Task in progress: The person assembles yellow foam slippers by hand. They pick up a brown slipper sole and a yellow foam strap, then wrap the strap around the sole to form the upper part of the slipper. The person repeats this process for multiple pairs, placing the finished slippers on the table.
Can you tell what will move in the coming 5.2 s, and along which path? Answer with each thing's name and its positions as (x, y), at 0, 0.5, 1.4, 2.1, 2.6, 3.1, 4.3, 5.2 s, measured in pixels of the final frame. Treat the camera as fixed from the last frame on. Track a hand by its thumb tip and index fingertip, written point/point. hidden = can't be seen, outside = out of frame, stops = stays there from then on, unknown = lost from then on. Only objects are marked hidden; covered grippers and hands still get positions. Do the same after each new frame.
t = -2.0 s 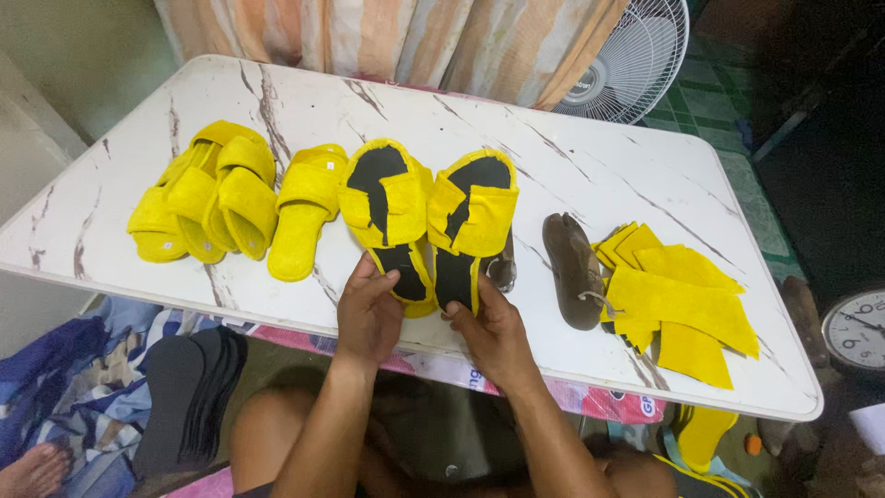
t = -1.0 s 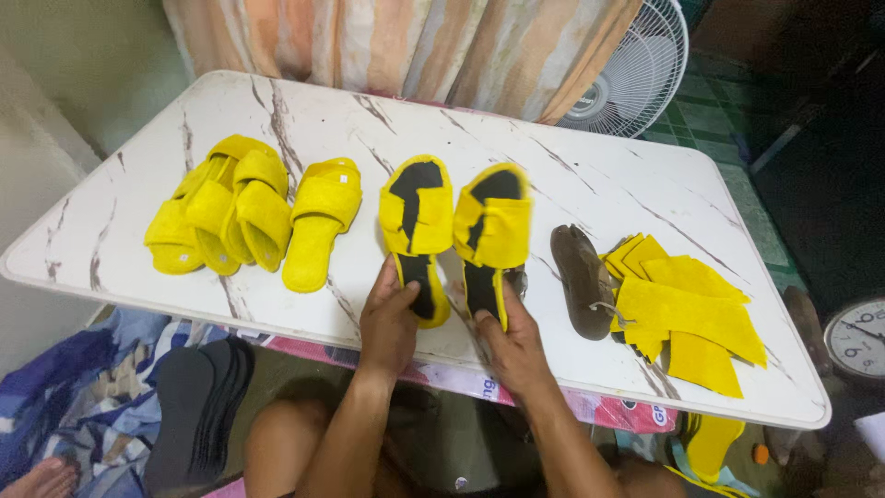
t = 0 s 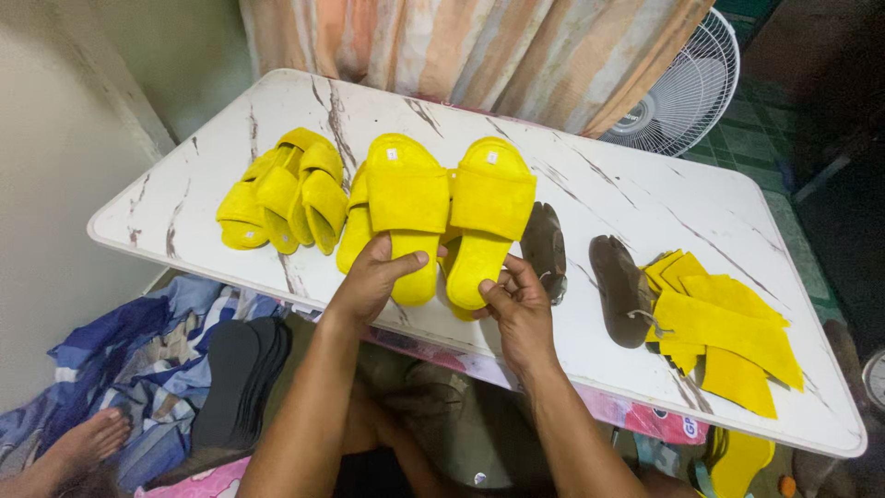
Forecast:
yellow slipper: (408, 214) (405, 218) (412, 224) (440, 236) (393, 225) (411, 239) (408, 241) (427, 233)
yellow slipper: (487, 219) (481, 225) (477, 258) (489, 291) (459, 254) (498, 237) (483, 245) (516, 275)
left hand: (425, 257)/(436, 235) (421, 261)/(435, 242) (445, 271)/(444, 237) (468, 309)/(468, 264) (438, 277)/(434, 240) (419, 289)/(436, 266) (412, 280)/(434, 266) (442, 275)/(407, 224)
right hand: (484, 284)/(488, 258) (479, 291)/(484, 261) (472, 319)/(475, 298) (510, 236)/(512, 218) (469, 309)/(502, 253) (509, 286)/(536, 243) (496, 293)/(522, 249) (548, 296)/(491, 286)

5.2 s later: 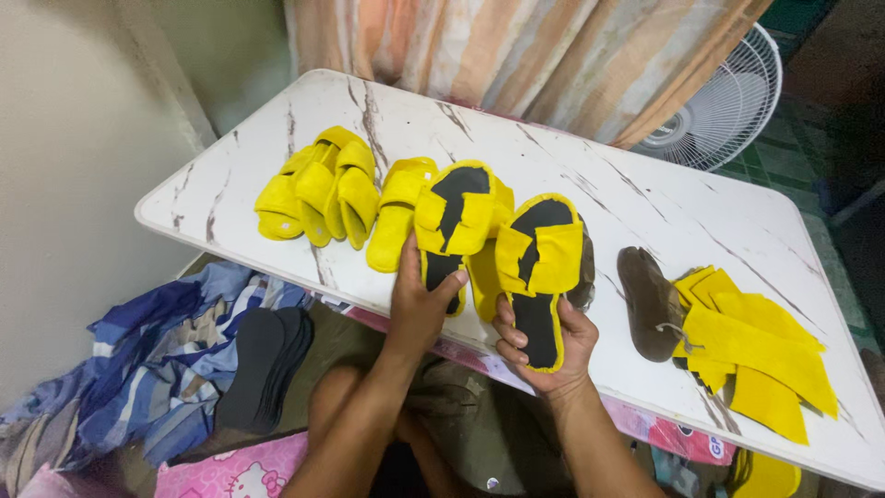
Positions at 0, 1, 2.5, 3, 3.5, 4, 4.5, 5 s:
yellow slipper: (452, 232) (430, 239) (451, 212) (456, 203) (445, 218) stops
yellow slipper: (539, 277) (482, 239) (488, 225) stops
yellow slipper: (398, 212) (398, 212) (417, 174) (416, 184) stops
yellow slipper: (488, 256) (488, 256) (502, 231) (503, 245) stops
bunch of yellow foam straps: (754, 349) (754, 349) (754, 349) (754, 349) (753, 319) (741, 325) (782, 307) (772, 315)
left hand: (465, 274)/(433, 223) (425, 246)/(404, 211) (448, 243)/(437, 219) (483, 264)/(475, 232) (725, 359)/(747, 324) (715, 359)/(738, 314) (760, 321)/(745, 270) (761, 289)/(766, 276)
right hand: (572, 299)/(514, 286) (479, 277)/(517, 236) (497, 273)/(524, 244) (517, 285)/(546, 253) (757, 347)/(771, 312) (773, 367)/(808, 340) (750, 362)/(779, 337) (761, 374)/(756, 353)

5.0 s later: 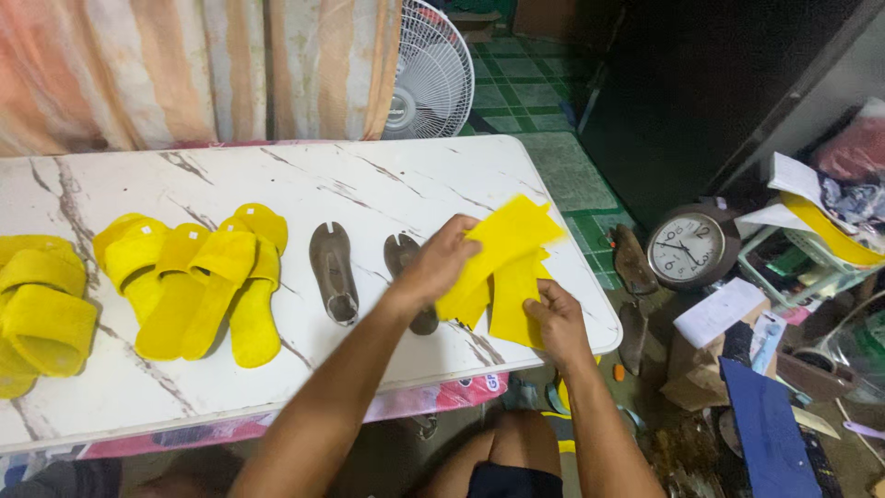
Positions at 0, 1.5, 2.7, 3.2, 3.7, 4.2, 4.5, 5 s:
brown foot-shaped shoe last: (333, 273) (336, 267) (372, 297) (385, 329) (390, 483) (411, 468) (388, 489) (412, 490)
brown foot-shaped shoe last: (408, 277) (410, 276) (408, 289) (417, 308) (413, 436) (412, 438) (391, 451) (384, 450)
bunch of yellow foam straps: (505, 260) (464, 300) stops
left hand: (480, 246)/(486, 231) (358, 301)/(318, 268) (341, 326)/(346, 315) (377, 364)/(360, 324) outside/(348, 461) (272, 469)/(283, 450) (276, 457)/(287, 436) (306, 353)/(308, 327)
right hand: (527, 305)/(521, 288) (412, 309)/(417, 272) (357, 349)/(386, 322) (397, 379)/(412, 350) outside/(431, 491) (409, 484)/(414, 478) outside (346, 345)/(353, 315)

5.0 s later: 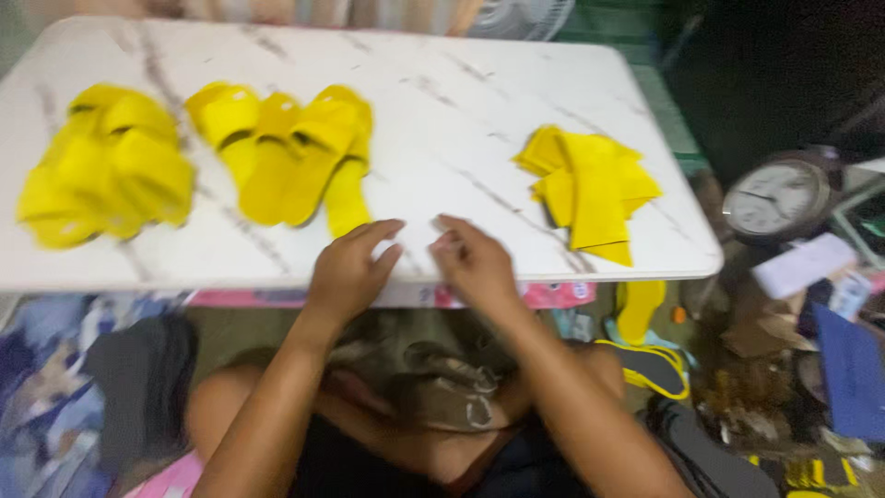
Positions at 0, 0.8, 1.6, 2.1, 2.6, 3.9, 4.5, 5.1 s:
brown foot-shaped shoe last: (693, 301) (693, 301) (533, 315) (524, 307) (459, 279) (448, 216) stops
left hand: (399, 249)/(400, 224) (448, 275)/(450, 243) (518, 373)/(502, 324) (506, 356)/(493, 319) (454, 303)/(438, 248) (402, 253)/(429, 231) (415, 259)/(435, 234) (407, 243)/(422, 224)
right hand: (434, 248)/(439, 221) (456, 275)/(464, 243) (537, 303)/(552, 295) (526, 316)/(531, 309) (491, 298)/(475, 259) (389, 318)/(388, 302) (374, 292)/(375, 280) (447, 392)/(451, 367)

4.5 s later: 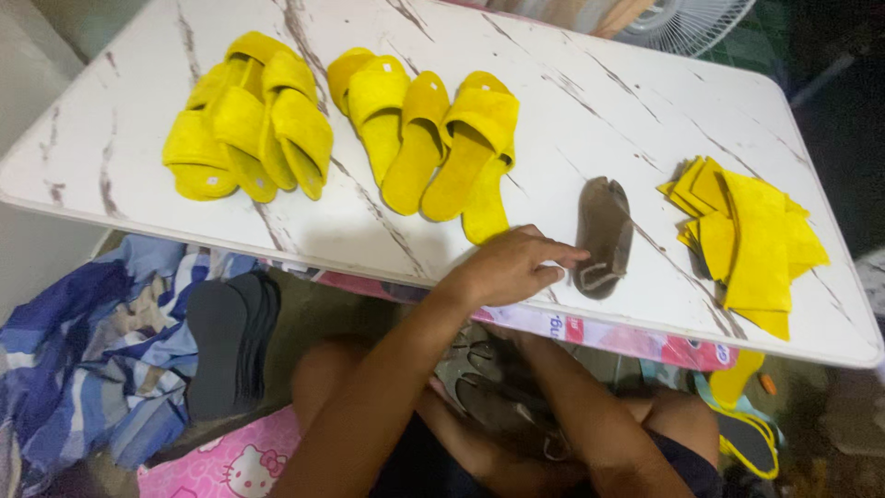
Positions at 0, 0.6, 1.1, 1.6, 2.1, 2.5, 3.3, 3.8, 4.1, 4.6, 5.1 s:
yellow slipper: (416, 142) (416, 142) (416, 142) (416, 142) (416, 142) (416, 142) (416, 142) (283, 124) (199, 113) (225, 111) (258, 107)
yellow slipper: (470, 145) (470, 145) (470, 145) (470, 145) (470, 145) (470, 145) (506, 172) (348, 135) (264, 127) (279, 124) (302, 120)
yellow slipper: (373, 100) (373, 100) (373, 100) (373, 100) (373, 100) (373, 100) (373, 100) (278, 60) (187, 45) (219, 48) (255, 50)
yellow slipper: (488, 183) (488, 183) (488, 183) (488, 183) (488, 183) (488, 183) (488, 183) (375, 173) (290, 155) (321, 179) (321, 179)
bunch of nested yellow slippers: (252, 120) (252, 120) (252, 120) (252, 120) (252, 120) (252, 120) (290, 145) (190, 125) (96, 126) (298, 44) (399, 179)
brown foot-shaped shoe last: (603, 237) (603, 237) (603, 237) (625, 234) (627, 230) (629, 230) (655, 227) stops
brown foot-shaped shoe last: hidden (507, 374) (552, 251) (574, 224) (571, 216) (574, 212) (584, 212) stops
left hand: (557, 276)/(585, 254) (559, 259)/(577, 240) (526, 217)/(530, 185) (660, 305)/(634, 216) (633, 276)/(648, 229) (640, 252)/(627, 190) (382, 149)/(352, 76) (228, 133)/(189, 65) (127, 136)/(80, 71) (328, 69)/outside (442, 190)/(410, 134)
right hand: (472, 289)/(475, 276) (552, 422)/(563, 397) (560, 284)/(587, 287) (583, 396)/(585, 382) (496, 394)/(507, 368) (569, 387)/(580, 370) (493, 130)/(522, 114) (345, 111)/(368, 97) (265, 97)/(315, 86) (490, 108)/(509, 99) (461, 157)/(451, 143)

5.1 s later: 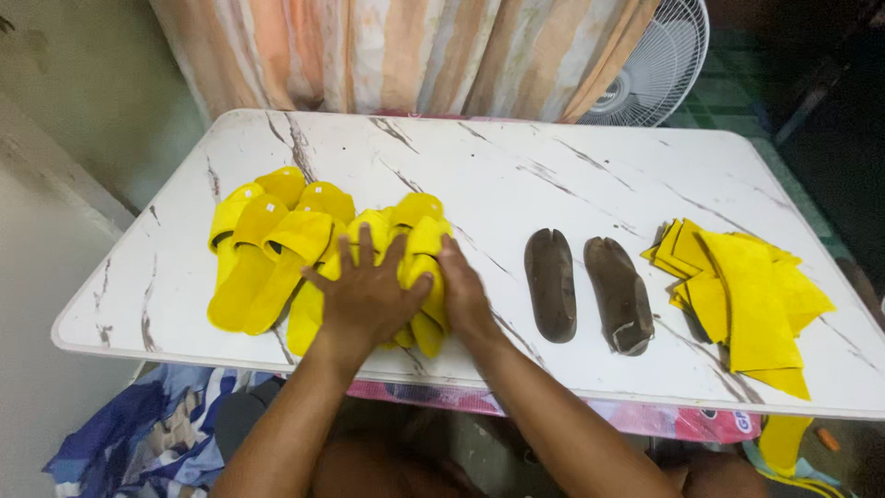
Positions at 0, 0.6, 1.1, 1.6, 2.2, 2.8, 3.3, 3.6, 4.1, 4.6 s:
bunch of nested yellow slippers: (390, 277) (353, 264) (346, 267) stops
brown foot-shaped shoe last: (618, 295) (618, 295) (618, 295) (618, 295) (618, 295) (618, 295) (618, 295) (629, 295) (644, 296) (655, 298)
brown foot-shaped shoe last: (550, 285) (550, 285) (550, 285) (550, 285) (550, 285) (550, 285) (550, 285) (550, 285) (550, 285) (497, 257)
stack of yellow insoles: (784, 443) (784, 443) (784, 443) (784, 443) (866, 449) outside (751, 347) (628, 285) (570, 261) (575, 263)
left hand: (429, 282)/(397, 235) (412, 265)/(378, 205) (739, 345)/(763, 309) (757, 374)/(770, 339) (836, 417)/(842, 375) (842, 418)/(840, 381) (764, 371)/(753, 325) (627, 280)/(622, 245) (554, 262)/(533, 228) (478, 262)/(477, 246)
right hand: (446, 247)/(439, 233) (419, 296)/(445, 249) (745, 363)/(758, 326) (775, 380)/(789, 352) (758, 413)/(789, 413) outside (721, 389)/(829, 318) (612, 328)/(673, 267) (550, 293)/(594, 255) (566, 305)/(592, 271)

